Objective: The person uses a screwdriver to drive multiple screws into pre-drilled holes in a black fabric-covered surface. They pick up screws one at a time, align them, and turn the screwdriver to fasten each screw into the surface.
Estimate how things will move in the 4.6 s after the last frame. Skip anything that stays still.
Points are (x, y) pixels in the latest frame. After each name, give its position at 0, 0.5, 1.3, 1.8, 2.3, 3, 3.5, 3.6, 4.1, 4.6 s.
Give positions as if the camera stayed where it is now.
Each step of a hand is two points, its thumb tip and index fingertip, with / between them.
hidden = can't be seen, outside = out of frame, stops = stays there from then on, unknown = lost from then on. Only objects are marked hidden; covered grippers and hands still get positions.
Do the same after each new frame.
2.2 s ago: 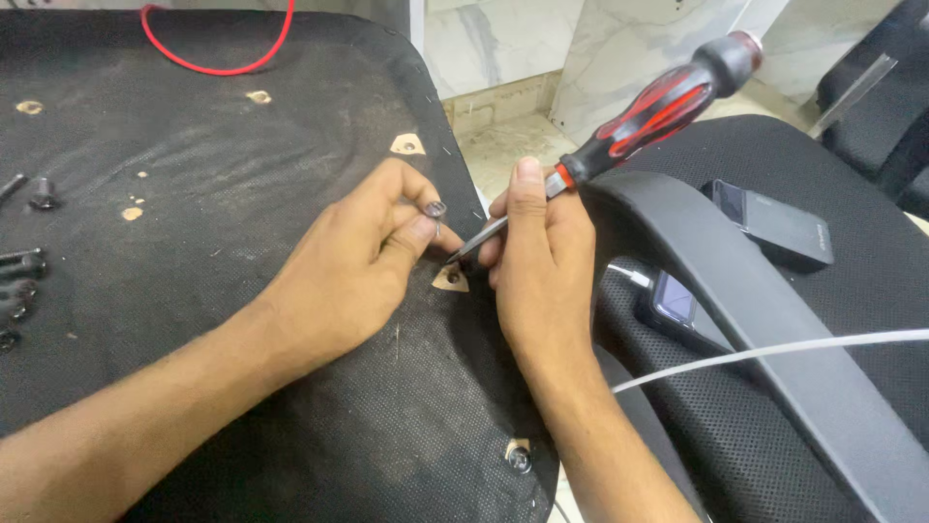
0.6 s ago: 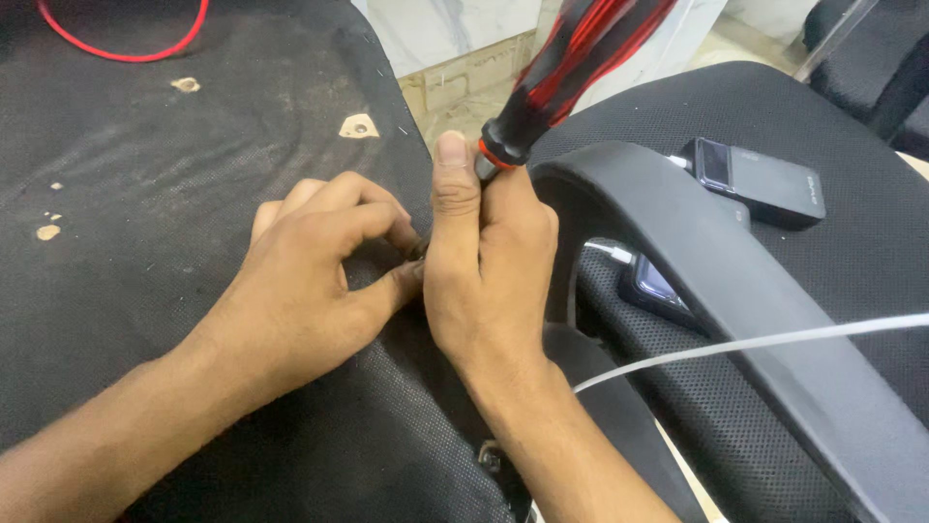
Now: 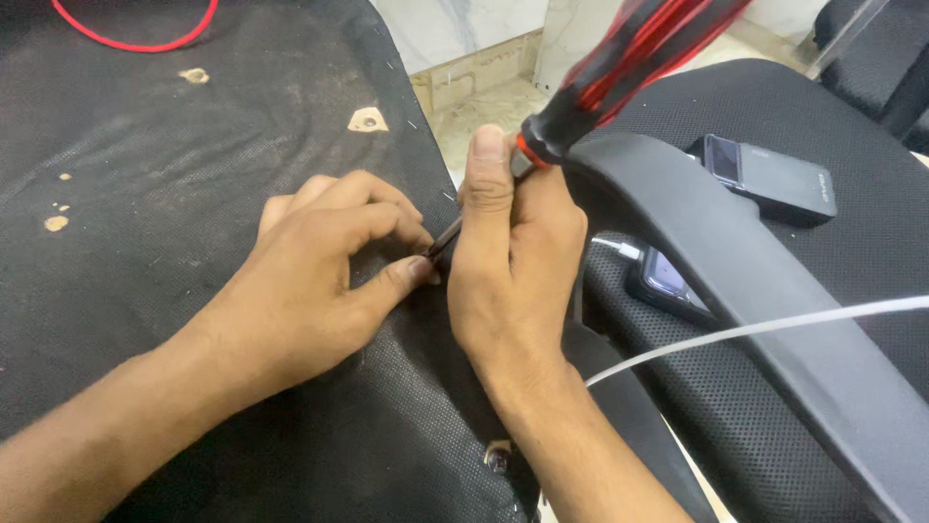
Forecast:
red and black screwdriver: (549, 134) (482, 139) (430, 111) (414, 112) (406, 118) (362, 115) (268, 157) (256, 120) (536, 76) (472, 71)
left hand: (420, 275)/(418, 256) (414, 278)/(419, 257) (411, 268)/(402, 248) (412, 265)/(400, 242) (409, 264)/(395, 241) (404, 276)/(392, 250) (393, 253)/(405, 223) (369, 218)/(410, 191) (380, 276)/(411, 195) (414, 279)/(407, 244)
right hand: (490, 139)/(469, 184) (420, 153)/(432, 178) (406, 197)/(398, 201) (405, 200)/(394, 192) (392, 204)/(414, 209) (395, 201)/(378, 192) (391, 203)/(368, 200) (389, 210)/(365, 200) (453, 174)/(444, 170) (430, 190)/(419, 189)

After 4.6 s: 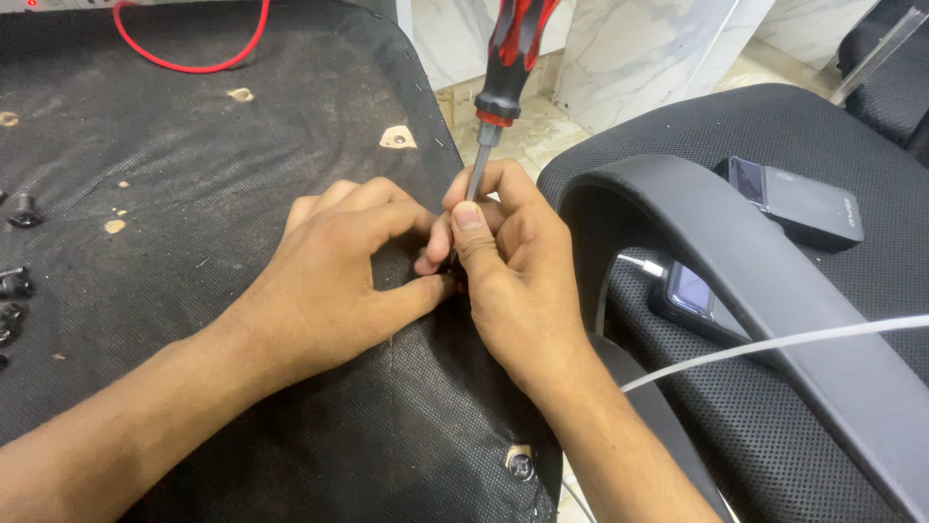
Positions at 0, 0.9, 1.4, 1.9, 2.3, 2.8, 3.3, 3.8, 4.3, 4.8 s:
red and black screwdriver: (501, 93) (482, 124) (447, 123) (448, 115) (435, 139) (443, 130) (422, 127) (429, 132) (451, 143) (427, 128)
left hand: (437, 286)/(431, 252) (433, 279)/(435, 241) (458, 179)/(463, 176) (433, 215)/(454, 170) (454, 180)/(455, 133) (408, 151)/(455, 103) (410, 153)/(433, 113) (420, 165)/(439, 130) (443, 194)/(461, 180) (432, 183)/(456, 165)
right hand: (456, 202)/(445, 201) (441, 224)/(463, 227) (433, 216)/(434, 205) (444, 211)/(422, 214) (427, 217)/(442, 225) (435, 212)/(438, 214) (434, 209)/(415, 203) (422, 208)/(420, 209) (425, 202)/(442, 207) (433, 207)/(418, 212)

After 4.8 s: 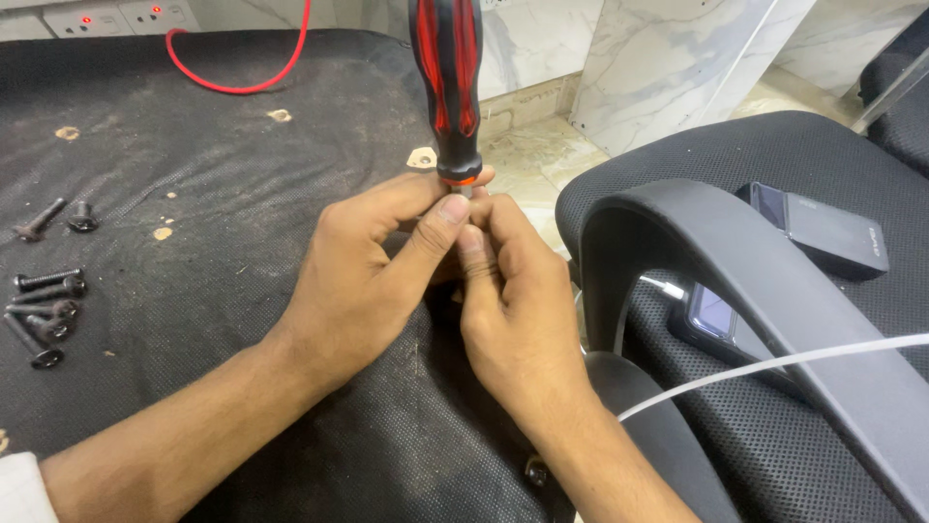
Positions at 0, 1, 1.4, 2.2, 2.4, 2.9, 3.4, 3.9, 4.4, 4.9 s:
red and black screwdriver: (457, 157) (438, 165) (465, 161) (463, 155) (474, 166) (455, 171) (451, 167) (475, 164) (479, 170) (461, 189)
left hand: (462, 209)/(484, 191) (459, 204)/(484, 200) (462, 206)/(486, 212) (449, 203)/(484, 192) (447, 206)/(486, 213) (436, 192)/(474, 198) (440, 191)/(479, 196) (449, 195)/(478, 198) (446, 195)/(476, 190) (424, 187)/(471, 211)
right hand: (461, 230)/(447, 234) (458, 232)/(446, 232) (460, 230)/(454, 223) (465, 231)/(446, 218) (456, 228)/(469, 238) (460, 229)/(447, 234) (456, 229)/(436, 218) (466, 219)/(452, 220) (468, 220)/(465, 223) (444, 233)/(444, 217)

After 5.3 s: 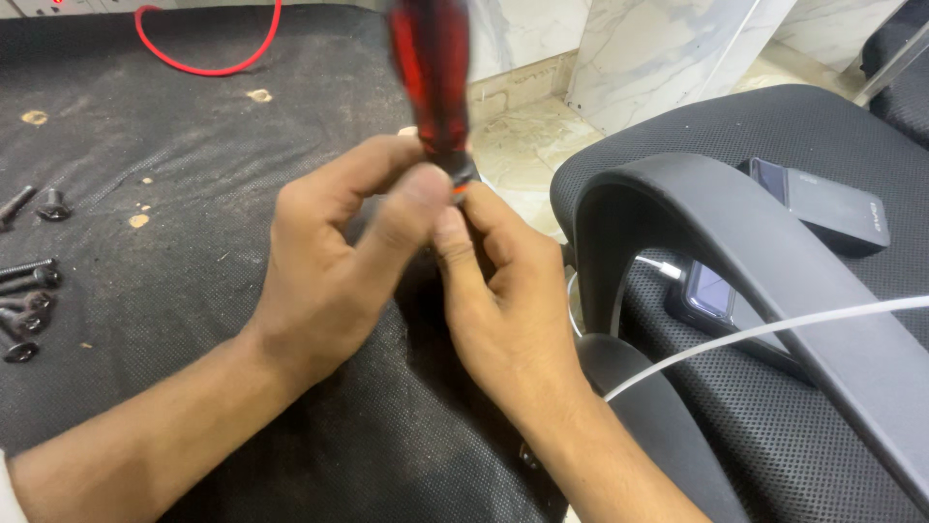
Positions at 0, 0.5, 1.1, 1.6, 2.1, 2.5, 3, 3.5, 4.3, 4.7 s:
red and black screwdriver: (449, 160) (445, 143) (446, 146) (448, 147) (420, 163) (433, 153) (431, 159) (446, 149) (459, 138) (461, 158)
left hand: (422, 175)/(457, 162) (436, 172)/(476, 173) (436, 175)/(456, 198) (433, 171)/(456, 189) (444, 185)/(462, 165) (442, 185)/(463, 155) (445, 188)/(456, 139) (446, 178)/(461, 150) (468, 228)/(483, 250) (460, 250)/(482, 263)
right hand: (437, 217)/(418, 188) (457, 205)/(426, 202) (448, 215)/(433, 213) (441, 212)/(436, 207) (428, 219)/(441, 216) (444, 210)/(437, 218) (431, 215)/(452, 226) (441, 207)/(453, 225) outside/(418, 87) (361, 93)/(427, 162)

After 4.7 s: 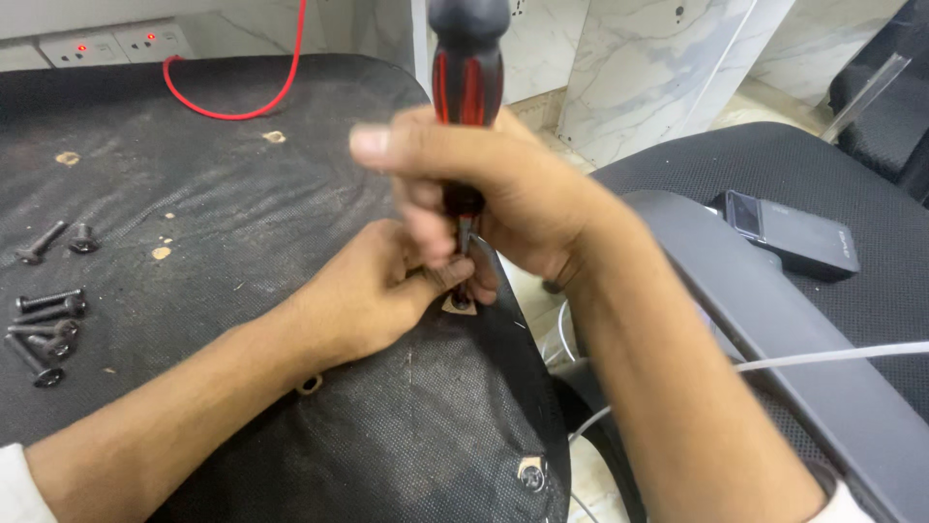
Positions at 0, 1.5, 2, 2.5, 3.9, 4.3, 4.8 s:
red and black screwdriver: (463, 189) (470, 171) (476, 170) (495, 163) (464, 175) (460, 171) (467, 165)
left hand: (463, 270)/(484, 282) (471, 269)/(479, 270) (462, 265)/(482, 267) (462, 273)/(476, 276) (461, 272)/(472, 284) (453, 274)/(466, 279) (440, 272)/(452, 286)
right hand: (381, 140)/(436, 194) (410, 96)/(453, 145) (409, 90)/(437, 137) (435, 84)/(447, 145) (385, 95)/(432, 154) (394, 103)/(420, 152) (406, 110)/(431, 161)

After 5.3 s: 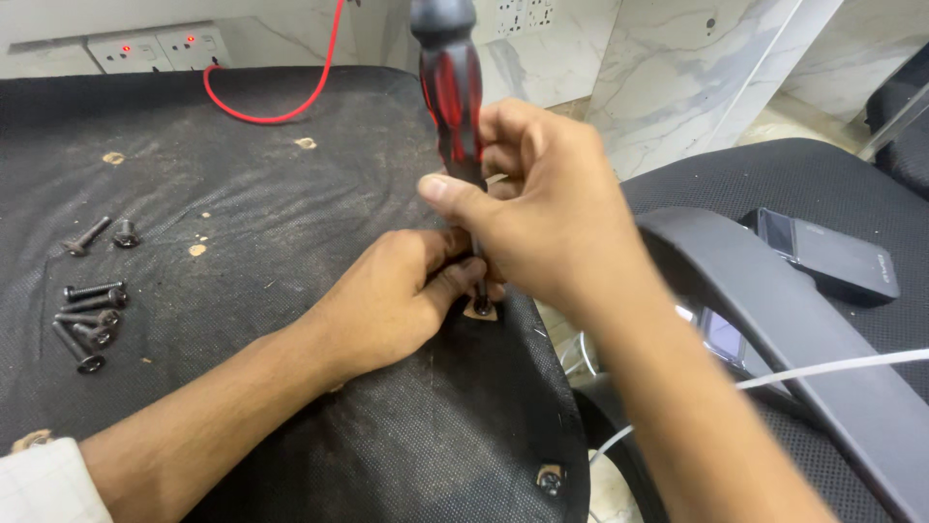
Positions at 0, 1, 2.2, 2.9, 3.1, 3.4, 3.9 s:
red and black screwdriver: (466, 177) (454, 177) (439, 180) (563, 166) (548, 169) (551, 162) (554, 104)
short black screw: (125, 232) (125, 232) (125, 232) (73, 233) (161, 218) (278, 199) (439, 173)
left hand: (475, 268)/(484, 283) (336, 386)/(340, 304) (130, 261)/(76, 204) (93, 240)/(81, 221) (114, 224)/(93, 214) (292, 129)/(298, 137) (442, 154)/(438, 155)
right hand: (426, 189)/(443, 158) (436, 212)/(431, 213) (439, 214)/(426, 243) (554, 190)/(522, 222) (539, 190)/(512, 227) (543, 185)/(514, 227) (542, 129)/(517, 163)

